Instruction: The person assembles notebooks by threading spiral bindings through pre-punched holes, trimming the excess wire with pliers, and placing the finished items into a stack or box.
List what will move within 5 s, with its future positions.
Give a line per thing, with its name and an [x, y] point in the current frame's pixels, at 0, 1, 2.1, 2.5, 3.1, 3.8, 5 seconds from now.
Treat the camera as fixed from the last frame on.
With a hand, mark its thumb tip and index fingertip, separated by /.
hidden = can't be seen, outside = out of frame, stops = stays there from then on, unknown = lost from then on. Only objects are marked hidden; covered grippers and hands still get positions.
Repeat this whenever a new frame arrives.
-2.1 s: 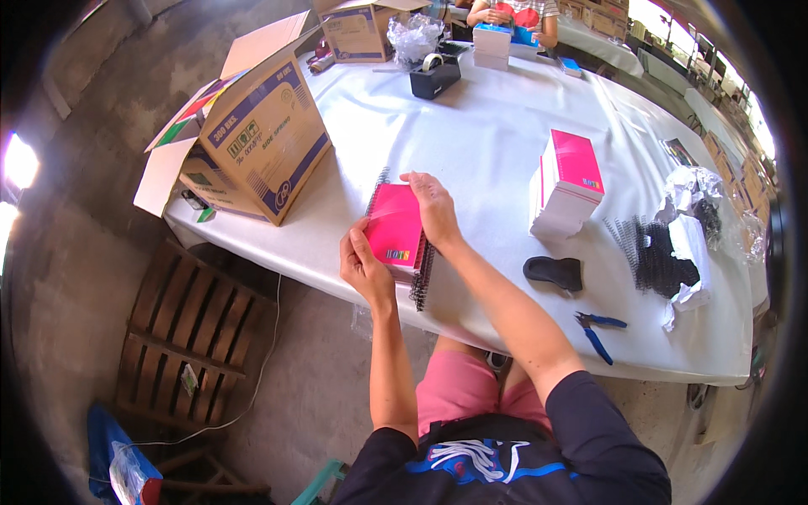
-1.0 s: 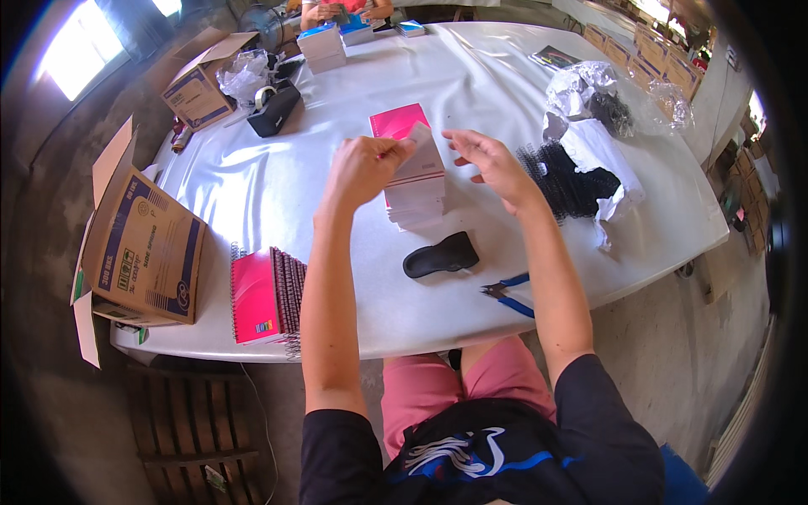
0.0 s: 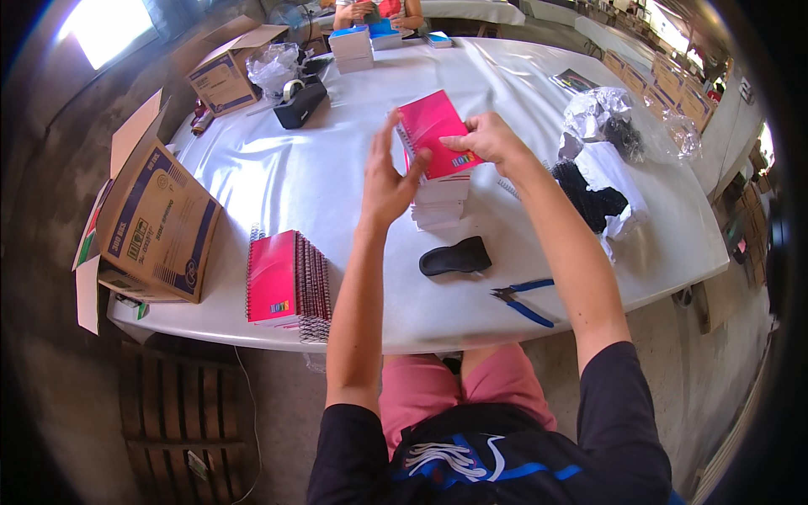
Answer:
pink notebook: [437, 134] [449, 112] [450, 253] [430, 300] [425, 299] [426, 299] [443, 304]
black rubber pad: [454, 258] [454, 258] [454, 258] [454, 258] [454, 258] [454, 258] [469, 269]
black spiral coil: hidden hidden [524, 195] [527, 193] [494, 291] [493, 306] [474, 302]
left hand: [431, 152]/[389, 108] [411, 108]/[418, 103] [422, 251]/[431, 237] [469, 301]/[439, 289] [464, 300]/[443, 292] [463, 308]/[434, 291] [467, 312]/[417, 280]
right hand: [438, 141]/[450, 140] [476, 124]/[466, 118] [516, 186]/[523, 167] [527, 199]/[521, 183] [484, 292]/[475, 282] [483, 285]/[464, 277] [476, 279]/[461, 273]

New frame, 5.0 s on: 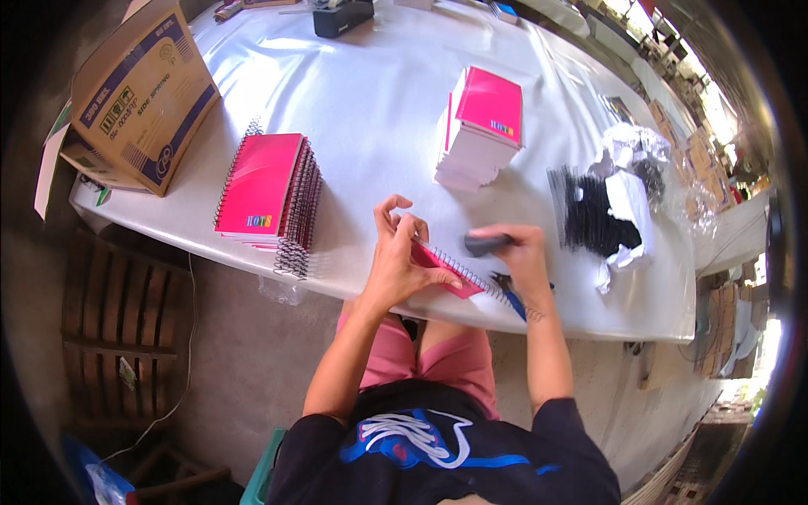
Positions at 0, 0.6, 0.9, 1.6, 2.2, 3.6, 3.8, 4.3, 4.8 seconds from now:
pink notebook: [442, 269] [444, 269] [444, 261] [424, 239] [415, 224] [262, 182] [270, 180] [262, 178] [262, 178]
pink notebook: [490, 104] [490, 104] [490, 104] [490, 104] [490, 104] [490, 104] [490, 104] [490, 104] [561, 106]
black rubber pad: [487, 242] [443, 225] [472, 212] stops
blue-handled pliers: [510, 293] [510, 293] [510, 293] [464, 290] [450, 322] hidden hidden [546, 299] [546, 299]
black spiral coil: [473, 278] [462, 276] [458, 253] [443, 239] [442, 219] [237, 177] [244, 169] [234, 170] [234, 170]
left hand: [463, 285]/[421, 234] [455, 277]/[404, 220] [431, 256]/[409, 228] [431, 252]/[415, 249] [431, 254]/[417, 253] [250, 227]/[223, 198] [256, 222]/[230, 195] [469, 129]/[448, 85] [493, 139]/[463, 96]
right hand: [482, 253]/[469, 242] [456, 230]/[446, 213] [506, 260]/[517, 221] [449, 306]/[451, 272] [453, 313]/[438, 292] [255, 154]/[228, 108] [279, 146]/[277, 108] [534, 98]/[530, 101] [544, 119]/[552, 109]

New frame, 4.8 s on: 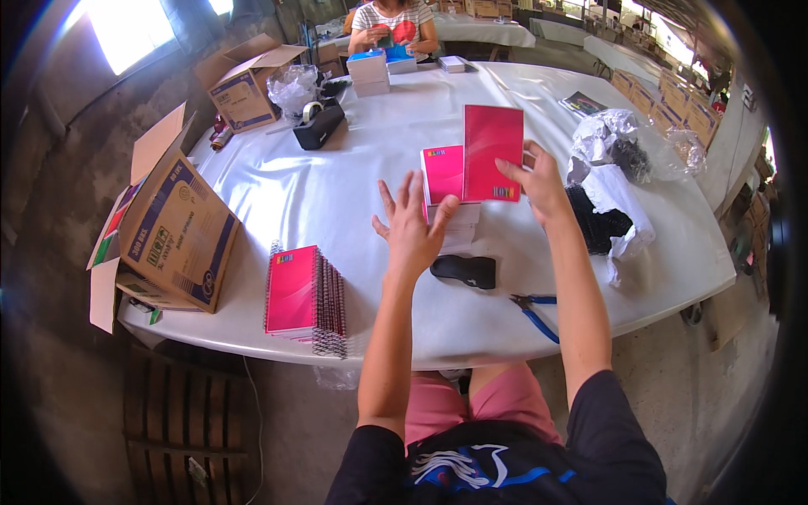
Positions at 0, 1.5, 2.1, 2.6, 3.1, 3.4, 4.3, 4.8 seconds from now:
pink notebook: [492, 153] [429, 318] [430, 317] [435, 318] [440, 323] stops
black rubber pad: [463, 270] [463, 270] [463, 270] [463, 270] [456, 259] [497, 304] [496, 312] [457, 302]
black spiral coil: hidden [493, 291] [491, 307] [497, 315] [506, 330] [503, 335] [496, 321] [478, 326]
left hand: [456, 204]/[423, 177] [469, 315]/[450, 305] [469, 317]/[449, 308] [475, 326]/[447, 306] [475, 330]/[440, 320] [477, 330]/[442, 322] [475, 327]/[440, 314] [467, 331]/[417, 301]
right hand: [491, 166]/[498, 153] [494, 300]/[478, 285] [490, 314]/[468, 309] [490, 315]/[479, 292] [479, 272]/[467, 252] [497, 309]/[489, 297] [486, 305]/[479, 298] [469, 298]/[458, 292]

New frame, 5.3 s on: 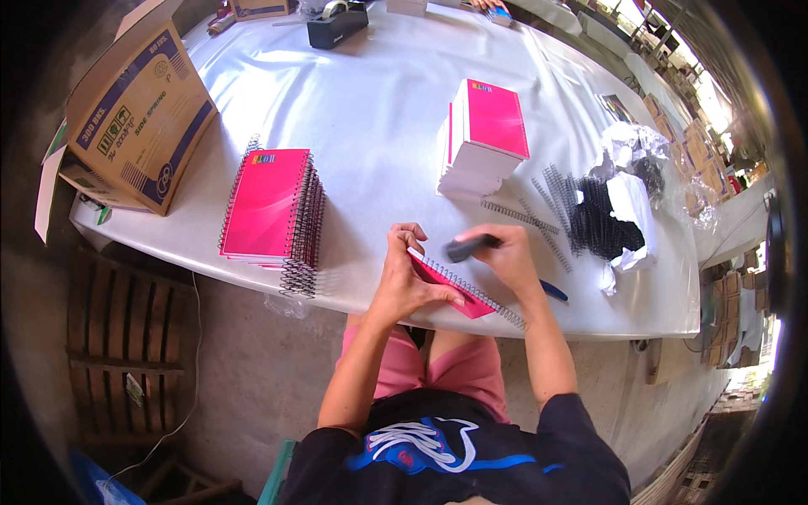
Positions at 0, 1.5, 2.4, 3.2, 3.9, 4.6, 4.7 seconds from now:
pink notebook: [449, 285] [434, 240] [411, 231] [268, 196] [258, 195] stops
pink notebook: [496, 117] [496, 117] [496, 117] [496, 117] [491, 115] [551, 116] [538, 149]
blue-handled pliers: [547, 289] [470, 302] [532, 300] [559, 300] stops
black spiral coil: [470, 289] [448, 236] [414, 208] [233, 189] stops
left hand: [464, 300]/[416, 245] [432, 270]/[373, 241] [359, 252]/[332, 228] [236, 232]/[223, 220] [478, 165]/[449, 116] [515, 183]/[471, 104] [523, 201]/[479, 105]
right hand: [463, 258]/[456, 252] [454, 325]/[457, 283] [523, 318]/[530, 288] [284, 163]/[284, 140] [508, 117]/[502, 128] [545, 133]/[551, 122] [538, 174]/[547, 150]

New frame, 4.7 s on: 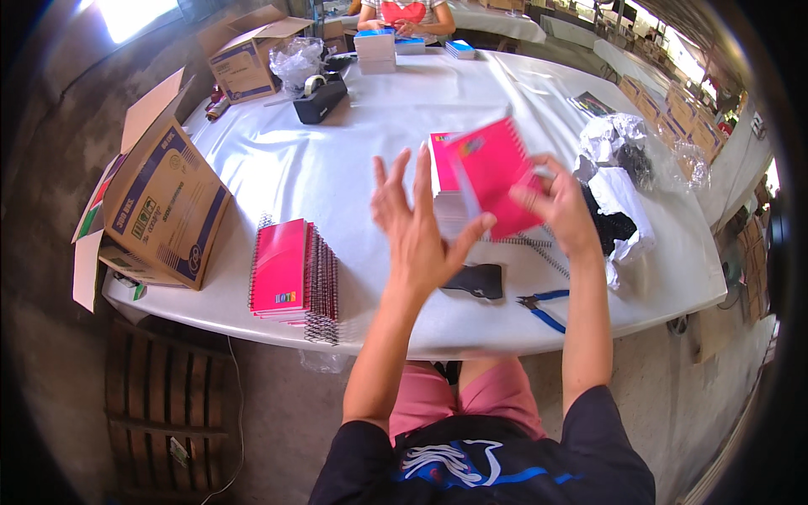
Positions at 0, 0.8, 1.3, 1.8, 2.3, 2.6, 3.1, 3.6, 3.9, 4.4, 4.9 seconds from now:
pink notebook: [495, 179] [440, 316] [441, 316] [443, 312] [448, 316] [444, 314] [452, 318] [454, 320] [455, 319] [456, 311] [469, 306]
black rubber pad: [475, 280] [475, 280] [475, 280] [475, 280] [475, 280] [475, 280] [472, 279] [488, 301] [515, 327] [472, 291] [478, 286]
black spiral coil: [518, 241] [510, 235] [510, 307] [504, 310] [512, 310] [508, 304] [514, 330] [507, 332] [514, 334] [495, 323] [492, 310]
left hand: [494, 228]/[433, 158] [484, 316]/[463, 293] [481, 312]/[464, 299] [476, 316]/[461, 297] [485, 320]/[460, 304] [481, 317]/[457, 308] [481, 328]/[447, 312] [485, 325]/[446, 313] [484, 327]/[448, 310] [481, 324]/[446, 302] [482, 320]/[434, 281]
right hand: [509, 199]/[512, 175] [511, 242]/[496, 227] [503, 308]/[493, 298] [493, 313]/[485, 306] [503, 317]/[500, 296] [501, 312]/[490, 303] [499, 278]/[487, 266] [506, 299]/[513, 291] [500, 307]/[510, 298] [487, 292]/[498, 286] [478, 280]/[487, 281]

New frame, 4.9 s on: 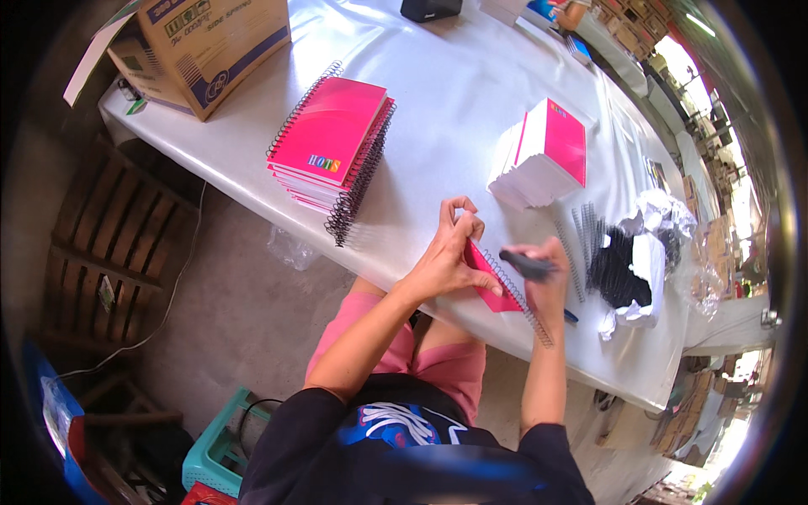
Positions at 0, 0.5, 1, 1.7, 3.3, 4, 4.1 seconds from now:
pink notebook: [490, 275] [490, 271] [484, 261] [487, 235] [338, 126] stops
black rubber pad: [528, 264] [504, 271] [492, 254] stops
blue-handled pliers: [567, 316] [567, 316] [567, 316] [501, 312] hidden [529, 310] [529, 310]
black spiral coil: [515, 293] [509, 293] [493, 247] [505, 232] [302, 107] stops
left hand: [498, 295]/[476, 232] [496, 294]/[467, 218] [477, 247]/[467, 239] [471, 262]/[480, 240] [284, 174]/[249, 141] [555, 206]/[550, 147] [556, 205]/[549, 146]
right hand: [515, 256]/[521, 262] [499, 245]/[515, 247] [534, 322]/[558, 299] [480, 324]/[484, 285] [439, 86]/[446, 30] [574, 151]/[582, 152] [577, 151]/[585, 152]

